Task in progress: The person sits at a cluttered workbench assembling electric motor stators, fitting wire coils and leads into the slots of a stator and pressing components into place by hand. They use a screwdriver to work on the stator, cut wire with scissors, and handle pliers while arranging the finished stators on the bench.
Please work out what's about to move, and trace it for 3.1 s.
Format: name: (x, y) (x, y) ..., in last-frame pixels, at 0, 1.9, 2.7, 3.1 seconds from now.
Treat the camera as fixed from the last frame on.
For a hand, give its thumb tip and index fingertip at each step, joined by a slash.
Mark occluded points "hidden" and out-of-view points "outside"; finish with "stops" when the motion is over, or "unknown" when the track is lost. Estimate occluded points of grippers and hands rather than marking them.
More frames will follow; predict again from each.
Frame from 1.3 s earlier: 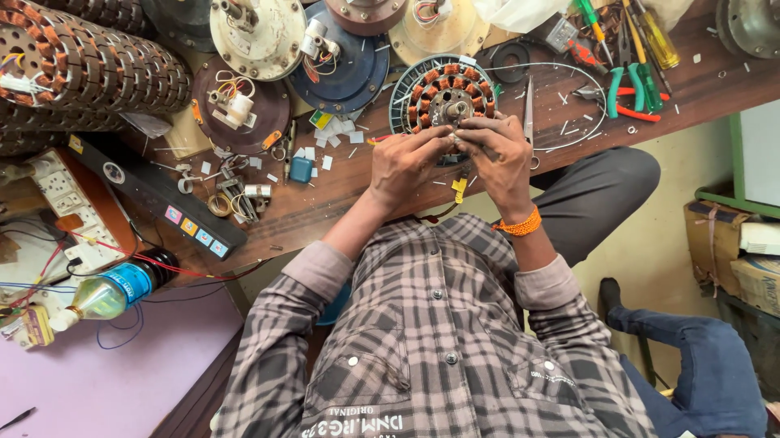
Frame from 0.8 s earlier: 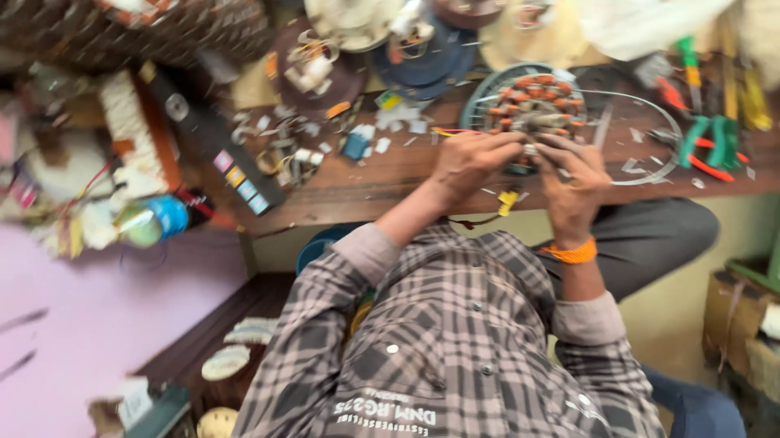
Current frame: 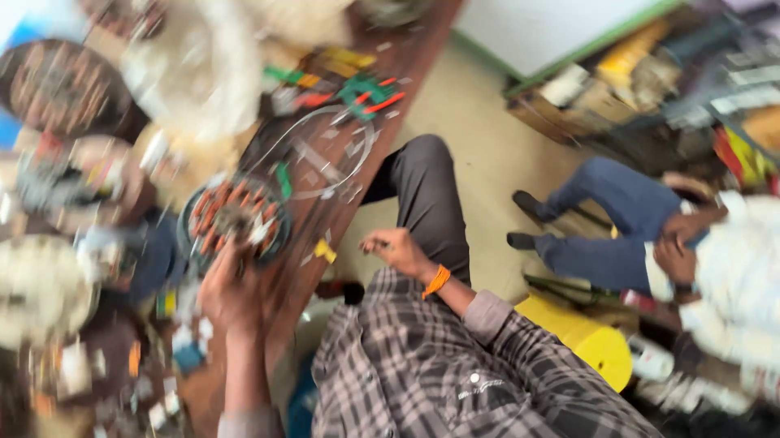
copper-wound stator with lead wires: (234, 219) hidden (226, 194) (216, 172)
right hand: (367, 244)/(365, 242) (406, 155)/(399, 155) (252, 214)/(244, 205) (247, 182)/(235, 171)

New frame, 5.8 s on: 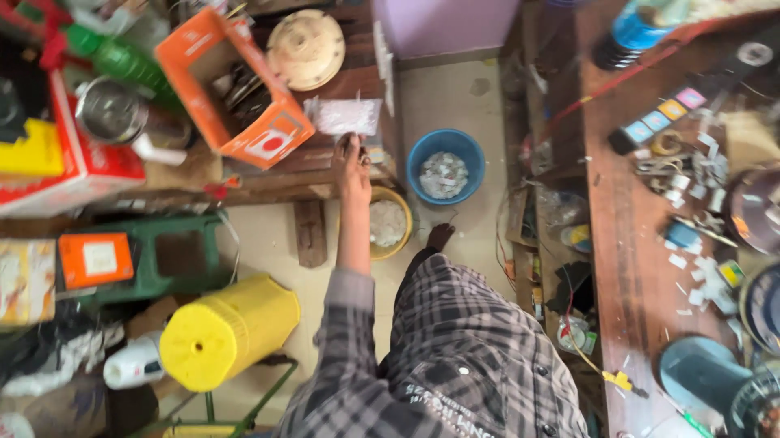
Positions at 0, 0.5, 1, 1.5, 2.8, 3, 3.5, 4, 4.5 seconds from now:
copper-wound stator with lead wires: hidden (779, 427) outside outside (778, 421) (770, 417) (764, 410) (765, 415) (759, 418)
clear packet of white cable ties: (347, 117) (360, 126) (360, 126) hidden hidden hidden hidden hidden hidden
left hand: (354, 132)/(354, 128) outside outside outside (740, 385)/(756, 404) (735, 380)/(750, 402) (724, 386)/(735, 399) (723, 387)/(735, 397) (718, 390)/(723, 397)

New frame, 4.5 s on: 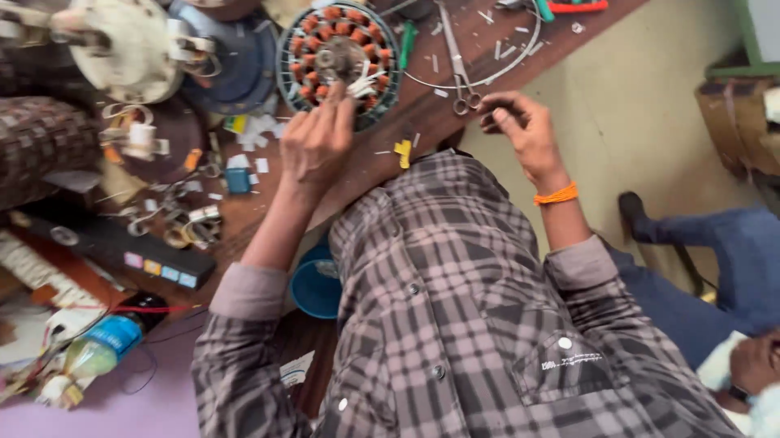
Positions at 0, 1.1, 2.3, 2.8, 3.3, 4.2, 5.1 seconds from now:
copper-wound stator with lead wires: (340, 58) (324, 69) hidden hidden hidden (356, 43) (359, 53)
left hand: (339, 112)/(342, 105) (328, 107)/(326, 101) unknown
right hand: (495, 112)/(486, 104) (563, 191)/(555, 187) (488, 151)/(486, 148) (479, 119)/(476, 109) (475, 128)/(474, 125) (486, 141)/(488, 136) (393, 135)/(390, 125)

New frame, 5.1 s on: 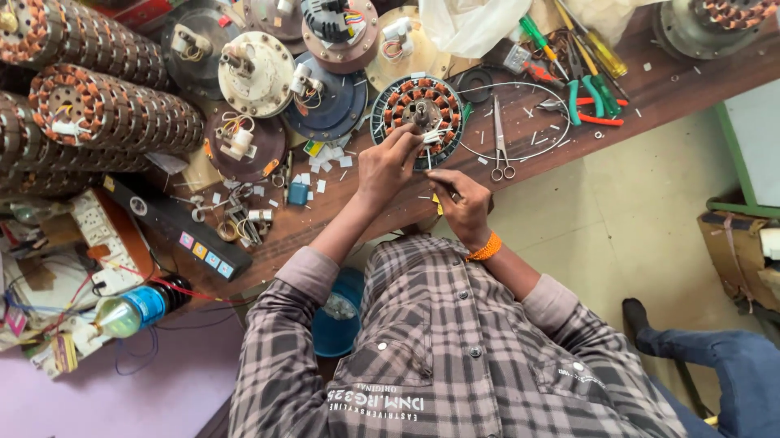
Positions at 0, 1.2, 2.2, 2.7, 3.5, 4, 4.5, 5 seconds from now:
white cable tie: (429, 162) (433, 110) (436, 99) (438, 94) hidden hidden (445, 107) hidden
left hand: (420, 149)/(418, 141) (433, 134)/(426, 122) (430, 130)/(421, 124) (432, 127)/(423, 119) (436, 140)/(427, 129) (440, 132)/(430, 125) (439, 136)/(432, 125) (435, 137)/(429, 125)
right hand: (433, 182)/(433, 173) (440, 122)/(439, 111) (451, 91)/(437, 88) (463, 89)/(445, 81) (456, 98)/(450, 95) (458, 99)/(449, 89) (460, 116)/(455, 106) (451, 101)/(444, 92)

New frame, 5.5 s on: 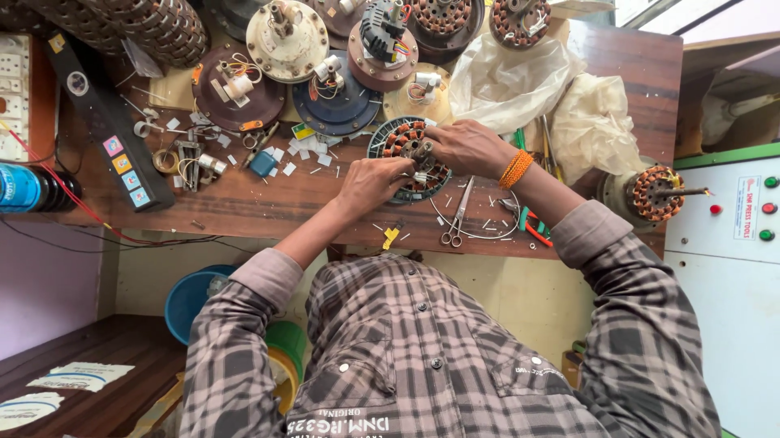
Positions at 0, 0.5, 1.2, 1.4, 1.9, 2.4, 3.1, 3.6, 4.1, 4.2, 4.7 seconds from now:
right hand: (443, 158)/(443, 152) (448, 173)/(439, 165) (423, 178)/(423, 169) (424, 176)/(421, 169) (420, 179)/(415, 175) (422, 182)/(415, 180) (443, 149)/(445, 144) (422, 172)/(425, 167) (440, 154)/(442, 150) (446, 160)/(448, 156) (446, 182)/(448, 182)

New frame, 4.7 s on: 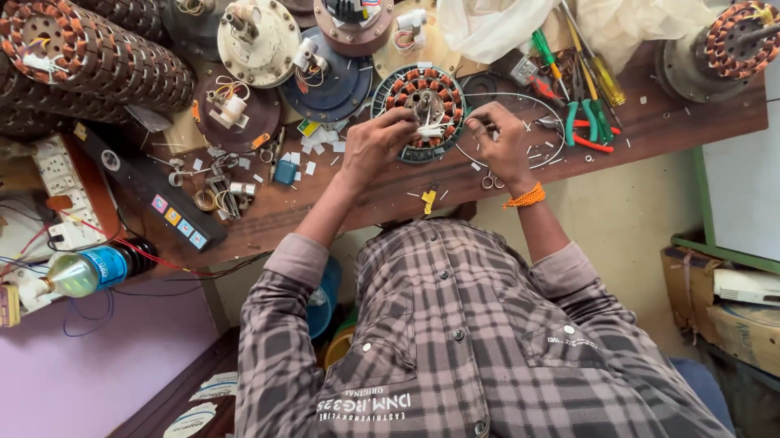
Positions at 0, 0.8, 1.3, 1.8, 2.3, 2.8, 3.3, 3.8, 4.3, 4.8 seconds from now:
left hand: (419, 136)/(414, 126) (415, 149)/(404, 135) (436, 147)/(429, 139) (436, 149)/(427, 132) (424, 146)/(426, 132) (439, 148)/(426, 130) (440, 139)/(428, 127) (441, 141)/(431, 124) (436, 139)/(429, 119) (447, 138)/(442, 124)
right hand: (469, 120)/(471, 118) (458, 137)/(448, 124) (454, 138)/(448, 125) (447, 141)/(441, 125) (453, 133)/(445, 123) (453, 130)/(445, 120) (453, 127)/(443, 121) (448, 133)/(446, 123) (451, 132)/(450, 123) (454, 132)/(453, 123)

